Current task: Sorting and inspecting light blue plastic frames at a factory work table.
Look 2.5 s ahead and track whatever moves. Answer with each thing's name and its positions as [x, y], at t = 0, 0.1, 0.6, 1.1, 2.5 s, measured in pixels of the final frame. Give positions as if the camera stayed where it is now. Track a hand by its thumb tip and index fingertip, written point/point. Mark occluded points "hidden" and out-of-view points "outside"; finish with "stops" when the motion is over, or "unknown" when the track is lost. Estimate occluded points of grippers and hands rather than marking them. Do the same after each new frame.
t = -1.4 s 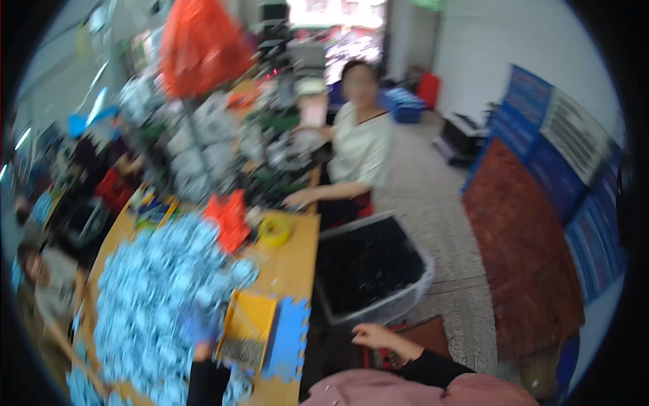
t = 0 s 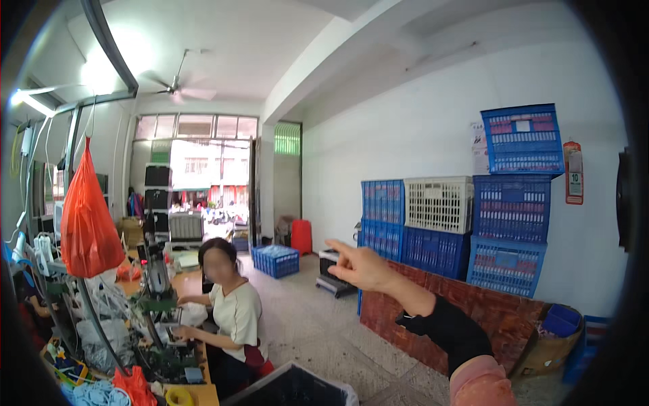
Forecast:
right hand: [335, 269]/[330, 240] [316, 285]/[305, 237] outside/[223, 394] [355, 360]/[332, 331] outside

